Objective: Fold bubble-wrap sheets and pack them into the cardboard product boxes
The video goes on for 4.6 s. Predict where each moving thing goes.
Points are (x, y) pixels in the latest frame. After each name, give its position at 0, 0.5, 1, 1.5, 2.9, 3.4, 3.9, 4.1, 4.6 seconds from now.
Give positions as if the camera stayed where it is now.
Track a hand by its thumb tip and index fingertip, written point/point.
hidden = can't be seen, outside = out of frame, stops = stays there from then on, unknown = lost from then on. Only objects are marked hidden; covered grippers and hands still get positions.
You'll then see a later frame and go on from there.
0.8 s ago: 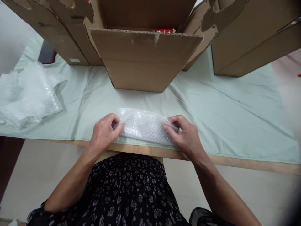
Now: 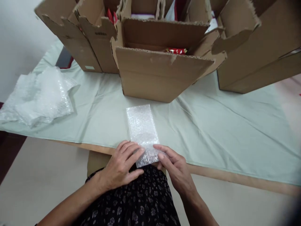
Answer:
bubble-wrap sheet: (142, 135) (142, 126) (146, 132) (145, 124) hidden (177, 78) (179, 66) (171, 65) (138, 59)
cardboard box with red snack bag: (158, 65) (158, 65) (158, 65) (158, 65) (161, 73) (158, 68) (161, 68) (161, 69) (101, 69)
left hand: (141, 167)/(146, 153) (135, 139)/(137, 125) (135, 146)/(141, 140) (135, 126)/(132, 116) (128, 85)/(138, 83) (129, 81)/(138, 78) (127, 80)/(108, 54) (137, 75)/(130, 60) (66, 92)/(58, 68)
right hand: (158, 153)/(151, 148) (151, 150)/(143, 143) (150, 143)/(142, 140) (151, 134)/(147, 125) unknown

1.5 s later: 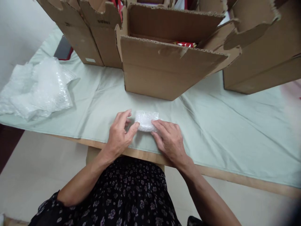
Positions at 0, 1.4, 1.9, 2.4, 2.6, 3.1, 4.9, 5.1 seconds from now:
bubble-wrap sheet: (147, 121) hidden (184, 74) (187, 61) (180, 58) (147, 48) (223, 158) (231, 144)
cardboard box with red snack bag: (164, 56) (168, 67) (166, 62) (169, 61) (168, 62) (105, 59) (240, 144) (272, 126)
left hand: (137, 123)/(134, 112) (133, 78)/(143, 76) (134, 74)/(145, 71) (132, 73)/(112, 43) (143, 68)/(135, 51) (66, 82)/(56, 54) (181, 164)/(190, 137) (199, 145)/(214, 121)

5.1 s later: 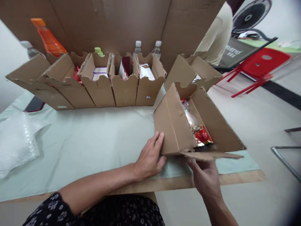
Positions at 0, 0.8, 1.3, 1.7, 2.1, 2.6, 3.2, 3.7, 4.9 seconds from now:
bubble-wrap sheet: (173, 149) (177, 108) (170, 86) (170, 86) hidden hidden hidden hidden hidden
cardboard box with red snack bag: (190, 129) (180, 100) (168, 84) stops
cardboard box with white carton: (150, 80) (150, 80) (150, 80) (150, 80) (148, 84) (190, 146) (114, 105) (125, 104) (121, 100)
long bubble-wrap sheet: hidden hidden hidden hidden hidden (214, 157) (133, 97) (139, 100) hidden
left hand: (162, 157)/(162, 133) (161, 149)/(160, 127) (161, 149)/(167, 143) (162, 150)/(167, 145) (158, 141)/(162, 132) (148, 150)/(144, 124) (97, 122)/(92, 112) (98, 124)/(98, 120) (99, 124)/(95, 110)
right hand: (186, 156)/(191, 151) (177, 119)/(184, 116) (168, 111)/(169, 109) (163, 106)/(162, 99) (153, 92)/(151, 91) unknown

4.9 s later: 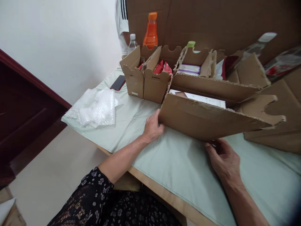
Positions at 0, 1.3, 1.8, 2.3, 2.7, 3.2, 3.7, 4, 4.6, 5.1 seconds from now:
cardboard box with white carton: (207, 113) (202, 110) (201, 112) (199, 110) stops
long bubble-wrap sheet: hidden hidden hidden hidden (113, 146) (122, 142) (147, 171) (173, 154) (170, 155) (181, 155)
left hand: (161, 125)/(164, 110) (159, 122)/(162, 112) (159, 122)/(162, 112) (146, 114)/(145, 107) (104, 136)/(112, 127) (115, 152)/(124, 139) (128, 171)/(145, 177) (136, 138)/(144, 134) (144, 138)/(146, 139) (147, 131)/(148, 134)

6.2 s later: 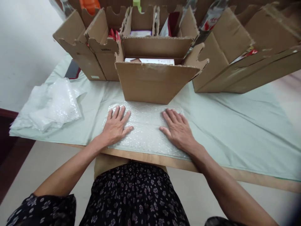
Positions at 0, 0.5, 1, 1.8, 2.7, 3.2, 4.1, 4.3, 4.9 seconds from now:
long bubble-wrap sheet: (146, 129) (146, 128) (146, 128) (152, 130) (148, 138) (134, 144) (122, 127) (123, 127) (121, 130)
left hand: (133, 127)/(132, 113) (140, 128)/(140, 114) (112, 136)/(113, 120) (115, 125)/(114, 123) (110, 119)/(113, 108) (119, 107)/(121, 99) (116, 144)/(119, 135) (116, 144)/(119, 139) (116, 139)/(115, 131)
right hand: (158, 127)/(160, 113) (164, 129)/(161, 115) (201, 146)/(192, 136) (191, 130)/(190, 134) (176, 146)/(177, 139) (146, 181)/(139, 166) (134, 142)/(132, 127) (134, 148)/(128, 141) (132, 143)/(128, 138)

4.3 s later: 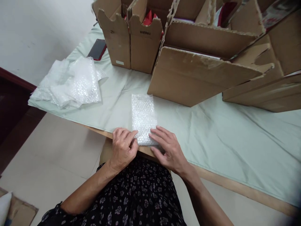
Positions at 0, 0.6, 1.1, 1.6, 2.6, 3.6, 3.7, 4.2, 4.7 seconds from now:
long bubble-wrap sheet: (144, 121) (141, 123) (142, 125) (141, 128) outside (239, 63) (239, 63) (229, 67) (237, 66)
left hand: (134, 136)/(138, 132) (135, 131)/(135, 123) (137, 129)/(136, 122) (137, 133)/(134, 118) (152, 105)/(155, 95) (148, 106)/(150, 99) (148, 105)/(149, 99) (147, 104)/(147, 99) (148, 95)/(143, 79)
right hand: (152, 144)/(147, 135) (153, 139)/(150, 133) (152, 137)/(149, 129) (150, 132)/(145, 127) outside (265, 53)/(264, 64) (288, 47)/(270, 55) (240, 69)/(228, 79) (268, 76)/(263, 65)

